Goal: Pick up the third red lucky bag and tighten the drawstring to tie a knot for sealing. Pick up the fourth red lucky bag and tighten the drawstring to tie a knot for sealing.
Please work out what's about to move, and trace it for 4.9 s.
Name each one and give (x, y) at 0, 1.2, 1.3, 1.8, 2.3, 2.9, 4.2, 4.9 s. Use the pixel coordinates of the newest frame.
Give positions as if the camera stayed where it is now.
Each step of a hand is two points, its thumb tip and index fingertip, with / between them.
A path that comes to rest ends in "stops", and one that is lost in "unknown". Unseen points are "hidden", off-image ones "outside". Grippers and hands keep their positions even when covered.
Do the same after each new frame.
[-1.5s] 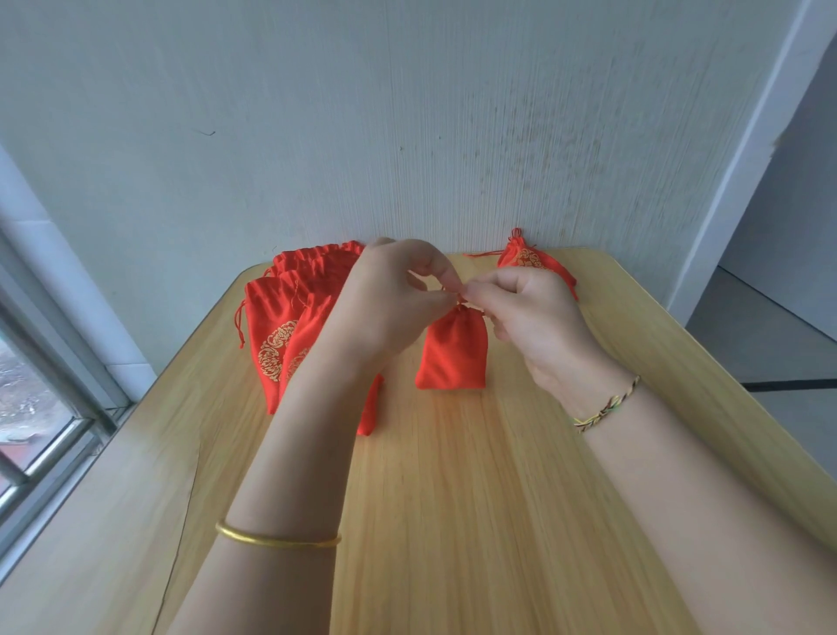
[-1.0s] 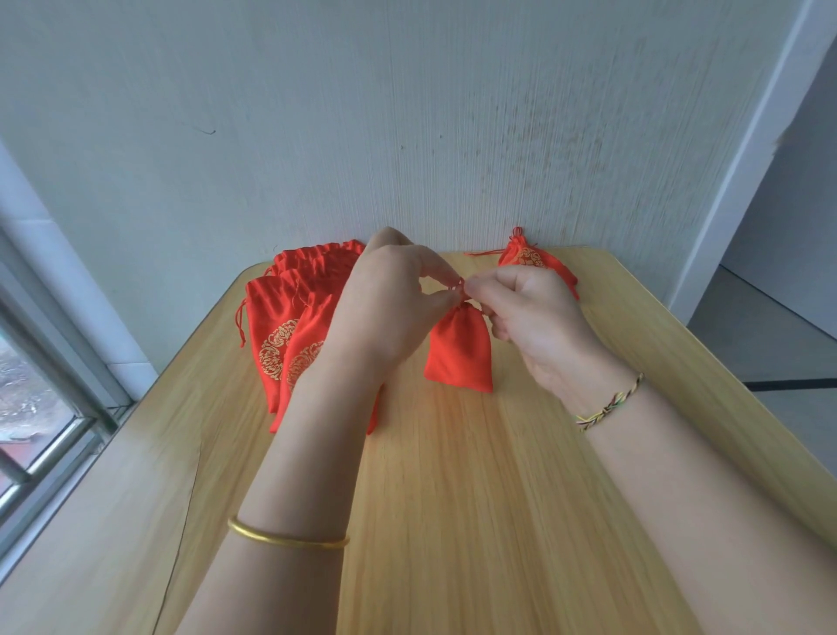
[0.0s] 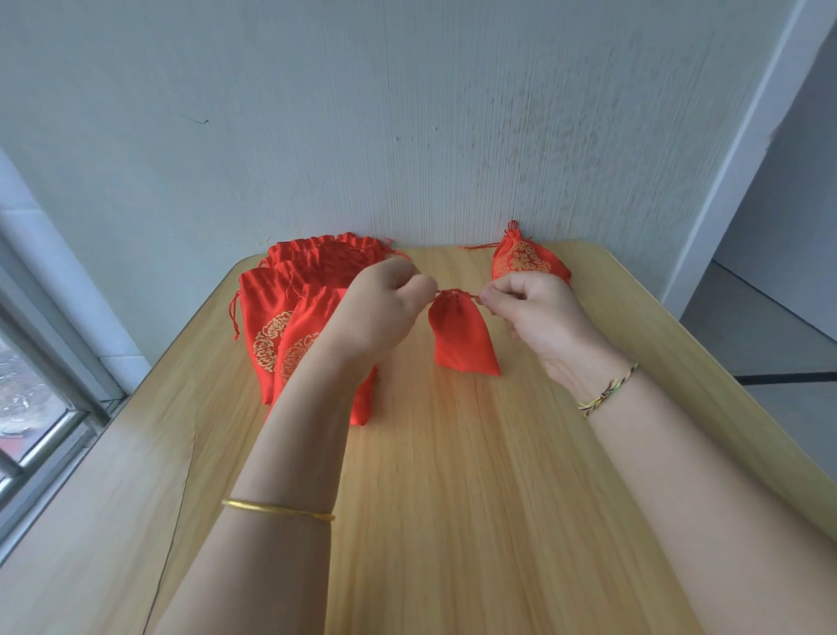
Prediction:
small plain red drawstring bag: (463, 335) (532, 279) (536, 276) (528, 288) stops
red lucky bag with gold emblem: (306, 343) (306, 343) (306, 343) (331, 362) (335, 370) (463, 318) (447, 314) (456, 322)
left hand: (423, 284)/(425, 302) (404, 274)/(413, 271) (396, 271)/(404, 268) (317, 312)/(324, 291) (351, 288)/(325, 262) (407, 283)/(408, 286) (335, 248)/(350, 272) (400, 186)/(423, 198)
right hand: (480, 290)/(476, 297) (552, 277)/(554, 283) (555, 272)/(566, 273) (409, 316)/(408, 307) (395, 312)/(385, 315) (492, 241)/(483, 242) (541, 236)/(530, 255) (520, 176)/(505, 203)

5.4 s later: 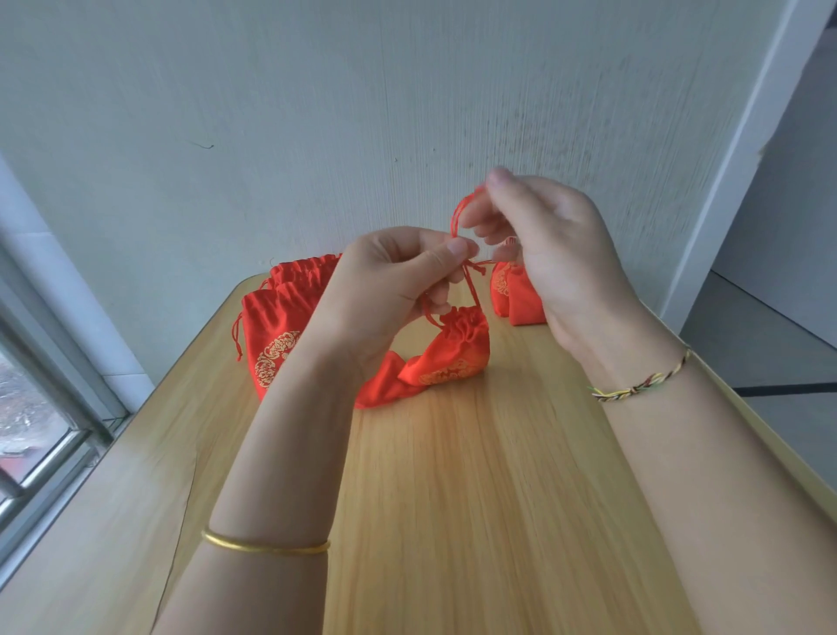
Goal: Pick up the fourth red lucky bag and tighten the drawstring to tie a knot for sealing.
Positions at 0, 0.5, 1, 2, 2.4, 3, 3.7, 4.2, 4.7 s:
left hand: (464, 247)/(473, 261) (440, 229)/(450, 234) (458, 251)/(471, 226) (379, 216)/(405, 290) (337, 217)/(366, 270) (475, 267)/(475, 287) (433, 259)/(436, 262) (423, 243)/(423, 227) (462, 259)/(459, 246)
right hand: (488, 172)/(469, 218) (472, 208)/(471, 241) (465, 236)/(449, 257) (495, 227)/(502, 257) (499, 273)/(513, 298) (479, 200)/(471, 237) (429, 282)/(440, 267) (452, 263)/(450, 274) (457, 262)/(458, 269)

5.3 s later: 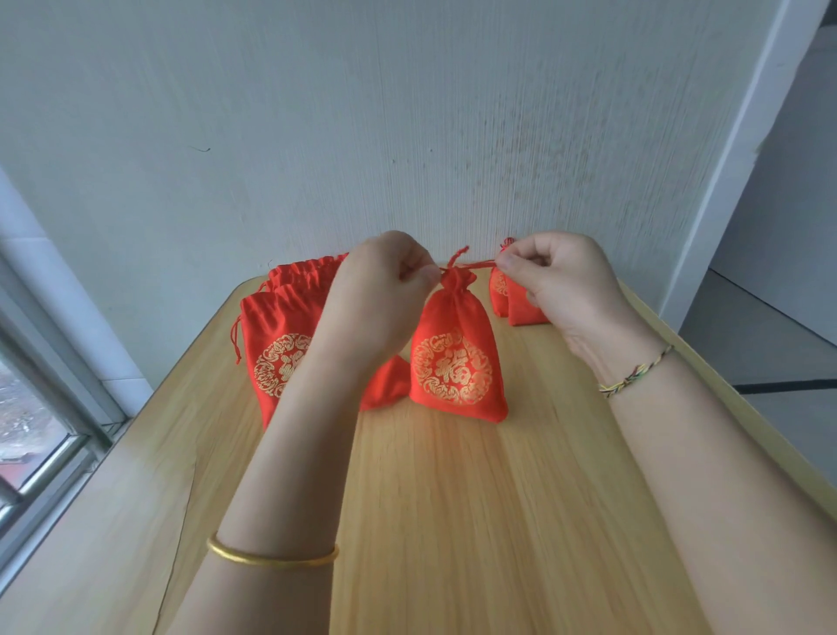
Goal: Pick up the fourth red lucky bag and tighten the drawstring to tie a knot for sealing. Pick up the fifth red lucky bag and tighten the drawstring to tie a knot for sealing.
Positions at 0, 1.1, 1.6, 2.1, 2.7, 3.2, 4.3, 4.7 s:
red lucky bag with gold emblem: (455, 351) (529, 288) stops
small plain red drawstring bag: (387, 384) (387, 384) (387, 384) (377, 366) (412, 342) (412, 346) (408, 353) (414, 358)
left hand: (428, 264)/(430, 274) (401, 292)/(404, 282) (377, 347)/(375, 332) (339, 323)/(382, 316) (401, 316)/(400, 326) (392, 323)/(396, 322) (324, 315)/(345, 314) (321, 310)/(330, 315)
right hand: (497, 256)/(497, 263) (541, 285)/(560, 287) (458, 319)/(450, 310) (410, 358)/(406, 363) (456, 315)/(443, 321) (459, 316)/(453, 332) (478, 311)/(465, 324) (499, 309)/(493, 311)

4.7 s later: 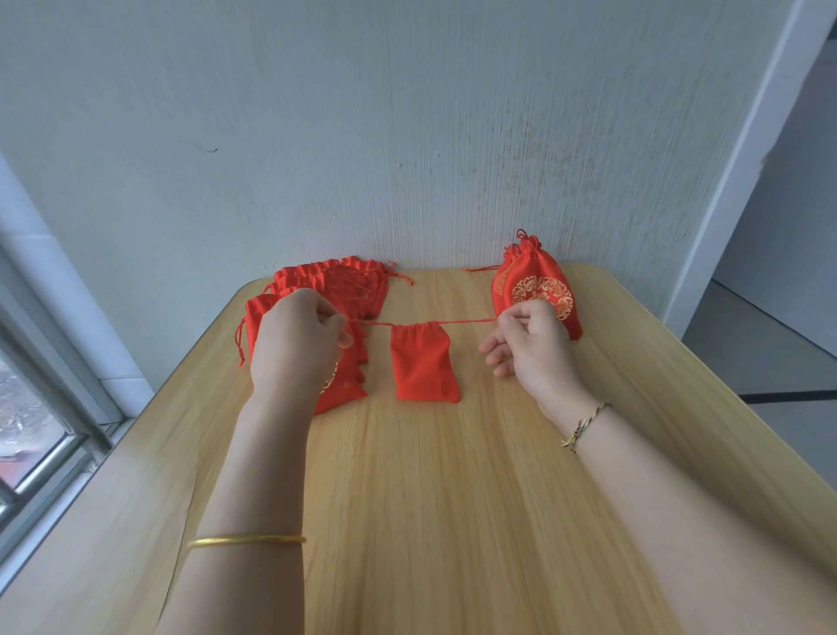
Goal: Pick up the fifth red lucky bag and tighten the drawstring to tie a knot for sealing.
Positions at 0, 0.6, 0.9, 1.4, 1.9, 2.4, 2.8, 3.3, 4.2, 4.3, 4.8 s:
small plain red drawstring bag: (424, 363) (430, 364) (435, 331) (431, 319) (426, 379) (437, 381) (428, 368) (454, 387) (441, 361) (442, 361) (422, 359)
left hand: (327, 312)/(336, 318) (320, 270)/(329, 314) (339, 280)/(352, 284) (304, 254)/(328, 260) (434, 255)/(448, 265) (440, 267)/(455, 276) (427, 265)/(440, 269) (442, 294)/(463, 270) (389, 280)/(393, 297) (371, 281)/(376, 306) (382, 238)/(392, 266)
right hand: (505, 315)/(499, 317) (534, 275)/(521, 300) (534, 285)/(529, 293) (557, 275)/(555, 282) (490, 213)/(479, 259) (475, 239)/(455, 247) (448, 277)/(453, 292) (456, 287)/(438, 288) (480, 287)/(478, 303) (494, 296)/(492, 311) (496, 301)/(495, 314)

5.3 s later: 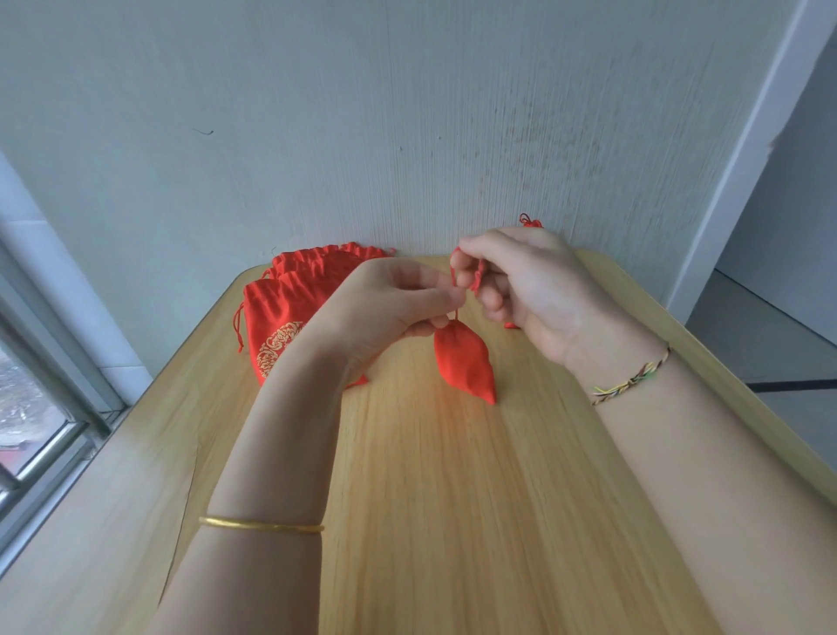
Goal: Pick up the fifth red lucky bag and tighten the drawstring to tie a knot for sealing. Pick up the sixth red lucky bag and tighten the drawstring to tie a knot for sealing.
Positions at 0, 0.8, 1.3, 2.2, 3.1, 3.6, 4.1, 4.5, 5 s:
small plain red drawstring bag: (464, 360) (432, 353) (433, 352) (445, 334) (472, 340) (482, 331) (556, 307) (542, 309) hidden
left hand: (459, 296)/(461, 300) (427, 276)/(428, 283) (410, 276)/(409, 268) (444, 292)/(450, 276) (436, 302)/(443, 310) (449, 288)/(461, 297) (435, 288)/(445, 292) (367, 303)/(382, 298) (301, 321)/(246, 280)
right hand: (457, 241)/(452, 263) (425, 302)/(435, 288) (430, 299)/(430, 304) (442, 289)/(452, 294) (481, 287)/(476, 285) (475, 332)/(482, 332) (565, 292)/(592, 278) (532, 304)/(543, 309) (520, 287)/(516, 286)

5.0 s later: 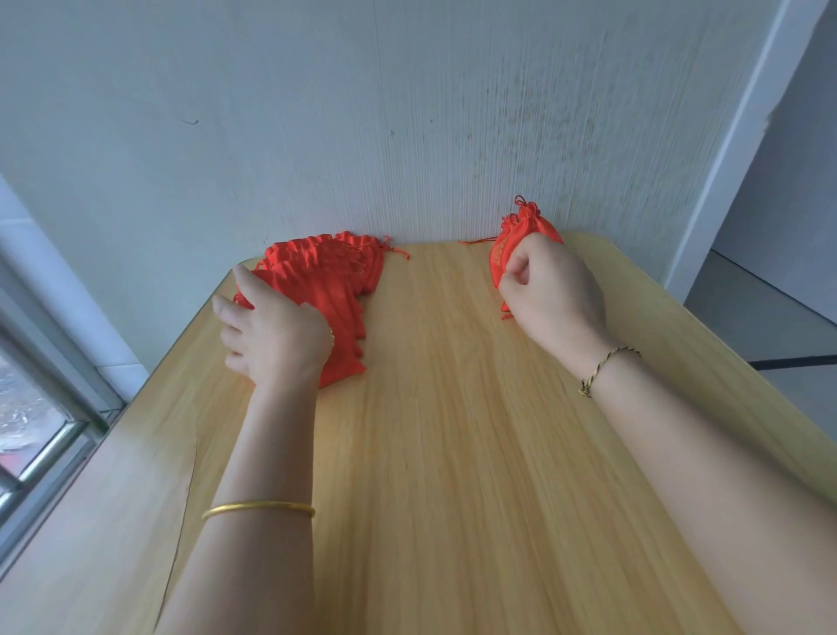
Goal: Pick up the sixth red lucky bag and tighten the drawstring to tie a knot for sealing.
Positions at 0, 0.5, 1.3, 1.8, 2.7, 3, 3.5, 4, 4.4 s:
red lucky bag with gold emblem: (277, 321) (370, 310) (411, 312) (433, 315) (430, 291) (445, 320) (440, 323) (431, 305) (446, 326)
left hand: (296, 311)/(238, 271) (355, 251)/(358, 228) (379, 259)/(370, 243) (337, 262)/(352, 260) (288, 183)/(302, 210) (426, 199)/(445, 195) (470, 232)/(478, 247) (431, 204)/(452, 205) (460, 230)/(488, 190)
right hand: (517, 270)/(513, 269) (473, 273)/(465, 243) (504, 249)/(506, 265) (539, 234)/(535, 249) (573, 198)/(559, 206) (513, 154)/(498, 191) (502, 140)/(482, 217) (469, 192)/(487, 227) (479, 196)/(455, 221)

